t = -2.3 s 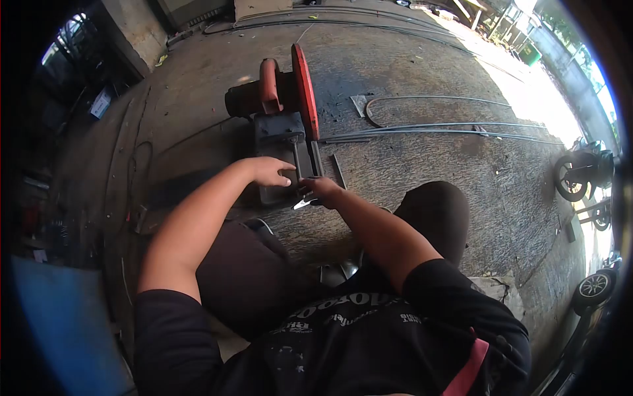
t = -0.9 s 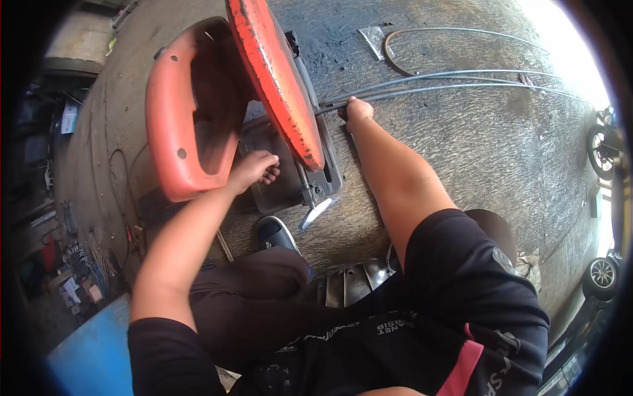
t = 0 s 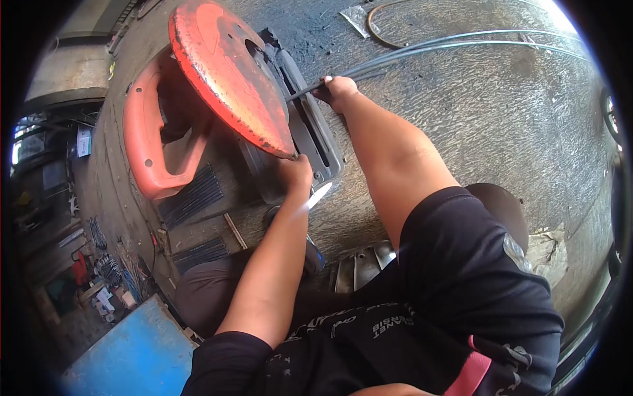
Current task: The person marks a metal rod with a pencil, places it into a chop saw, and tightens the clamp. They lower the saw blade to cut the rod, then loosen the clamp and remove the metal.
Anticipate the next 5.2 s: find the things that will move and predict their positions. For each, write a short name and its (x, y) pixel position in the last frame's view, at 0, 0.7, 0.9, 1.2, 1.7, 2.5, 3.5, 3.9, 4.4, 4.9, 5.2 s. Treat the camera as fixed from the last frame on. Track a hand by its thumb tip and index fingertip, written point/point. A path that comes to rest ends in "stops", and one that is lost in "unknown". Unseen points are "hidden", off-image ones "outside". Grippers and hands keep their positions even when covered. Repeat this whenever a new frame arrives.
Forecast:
bunch of long metal rods: (415, 48) (410, 45) (410, 44) (408, 43) (406, 47) (410, 46) (409, 47) (406, 48) (415, 68) stops
left hand: (302, 158)/(294, 155) (277, 119)/(269, 111) (277, 117)/(269, 108) (277, 115)/(269, 106) (284, 118)/(273, 108) (287, 128)/(273, 117) (286, 136)/(282, 136) (287, 137)/(283, 140) (291, 141)/(290, 142) (307, 192)/(298, 193) (306, 202)/(298, 200)
right hand: (327, 77)/(320, 78) (311, 80)/(305, 83) (311, 80)/(304, 84) (310, 80)/(303, 83) (310, 88)/(310, 98) (336, 76)/(332, 81) (343, 70)/(343, 78) (319, 90)/(324, 91) (303, 127)/(314, 130) (312, 196)/(332, 182) (307, 210)/(328, 196)

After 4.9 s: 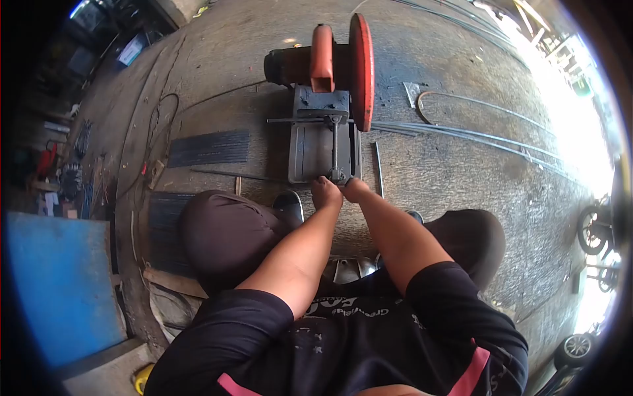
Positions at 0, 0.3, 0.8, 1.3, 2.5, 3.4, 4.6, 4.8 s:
left hand: (333, 183)/(324, 182) (325, 193)/(318, 190) (331, 189)/(329, 199) (320, 181)/(300, 186) (331, 181)/(302, 173) (342, 190)/(317, 171) (235, 171)/(233, 177) (231, 171)/(229, 178)
right hand: (335, 188)/(351, 188) (327, 196)/(345, 196) (346, 190)/(354, 195) (359, 207)/(363, 203) (363, 199)/(366, 203) (360, 196)/(363, 200) (258, 184)/(264, 185) (265, 173)/(262, 180)

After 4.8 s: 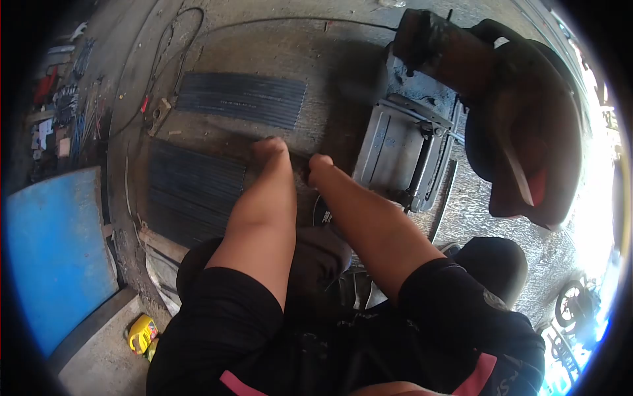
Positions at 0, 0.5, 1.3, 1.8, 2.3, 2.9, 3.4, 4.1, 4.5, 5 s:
bunch of long metal rods: (534, 220) (534, 220) (534, 220) (531, 187) (528, 183) (530, 185) (530, 184) (530, 185) (532, 186) (527, 182)
short dark metal rod: (269, 145) (312, 107) (377, 100) (369, 100) (373, 105) (383, 106) (380, 107) (369, 100) (380, 106) (361, 99)
left hand: (268, 138)/(264, 146) (293, 93)/(300, 96) (356, 81)/(354, 87) (354, 89)/(347, 102) (356, 94)/(349, 102) (367, 93)/(360, 100) (358, 88)/(358, 94) (348, 85)/(346, 91) (360, 93)/(359, 100) (341, 88)/(345, 91)
right hand: (317, 154)/(309, 159) (377, 99)/(370, 105) (421, 145)/(414, 144) (475, 145)/(466, 149) (474, 142)/(465, 145) (473, 147)/(464, 153) (477, 143)/(472, 151) (468, 138)/(460, 146) (470, 138)/(462, 144) (473, 137)/(465, 141)

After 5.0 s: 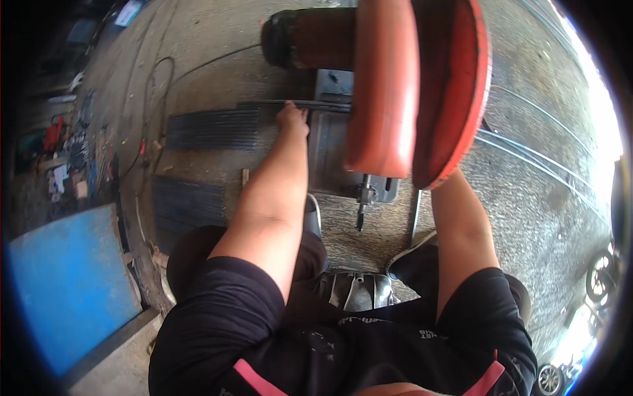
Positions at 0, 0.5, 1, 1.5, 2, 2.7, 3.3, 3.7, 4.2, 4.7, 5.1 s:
red chop saw: (386, 89) (386, 89) (386, 89) (383, 98) (375, 120) (374, 120) (374, 119) (374, 118) (376, 119) (368, 117) (368, 117)
bunch of long metal rods: (509, 147) (504, 143) (520, 165) stops
short dark metal rod: (305, 107) (298, 106) (303, 105) (306, 104) (282, 109) (285, 110) (295, 102) (296, 102) (290, 115) (262, 130) (237, 163)
left hand: (288, 102)/(296, 104) (283, 101)/(288, 103) (283, 101)/(290, 104) (281, 97)/(289, 100) (280, 98)/(288, 101) (288, 97)/(292, 103) (304, 103)/(299, 108) (298, 102)/(297, 111) (287, 117)/(273, 117) (232, 136)/(244, 139) (220, 160)/(234, 162)
right hand: (435, 113)/(427, 120) (438, 116)/(430, 124) (502, 6)/(490, 3) (448, 67)/(480, 12) (423, 154)/(451, 106) unknown

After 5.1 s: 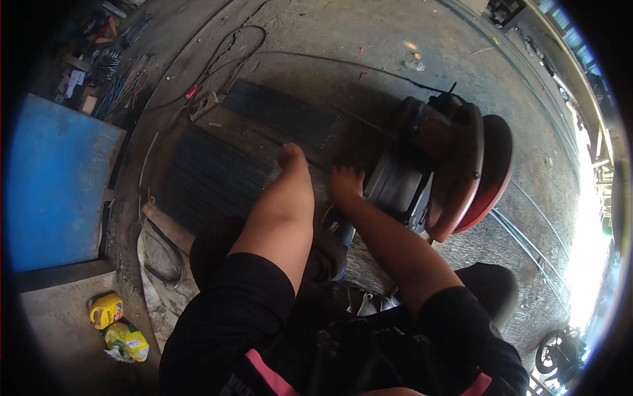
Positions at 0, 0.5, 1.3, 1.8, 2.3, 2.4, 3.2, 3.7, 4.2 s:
left hand: (287, 143)/(295, 152) (296, 146)/(278, 146) (365, 191)/(360, 196) (390, 218)/(395, 218) (376, 203)/(380, 206) (379, 217)/(381, 220) (397, 222)/(398, 224) (381, 216)/(390, 220) (378, 211)/(381, 210)
right hand: (334, 181)/(336, 170) (334, 181)/(333, 163) (377, 214)/(377, 210) (400, 240)/(402, 234) (403, 242)/(411, 235) (403, 240)/(410, 233) (394, 237)/(398, 237) (396, 231)/(402, 236) (404, 237)/(414, 241)

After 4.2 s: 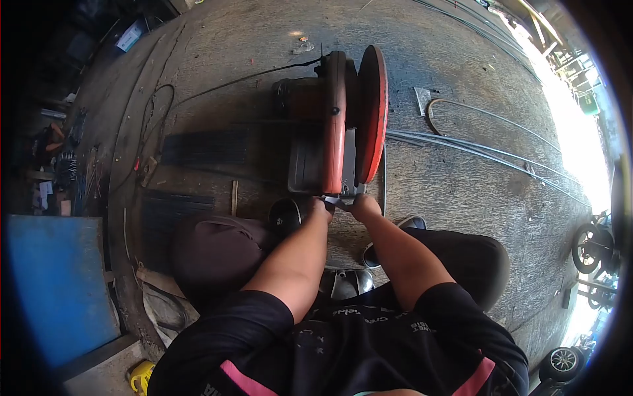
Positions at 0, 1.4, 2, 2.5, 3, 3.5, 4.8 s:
left hand: (319, 193)/(322, 191) (320, 198)/(323, 199) (332, 195)/(322, 197) (337, 199)/(327, 190) (340, 204)/(333, 190) (340, 204)/(325, 194) (355, 130)/(342, 134)
right hand: (344, 205)/(359, 205) (344, 202)/(354, 201) (333, 208)/(342, 206) (331, 208)/(337, 205) (337, 202)/(340, 205) (330, 206)/(338, 208) (351, 149)/(354, 148)

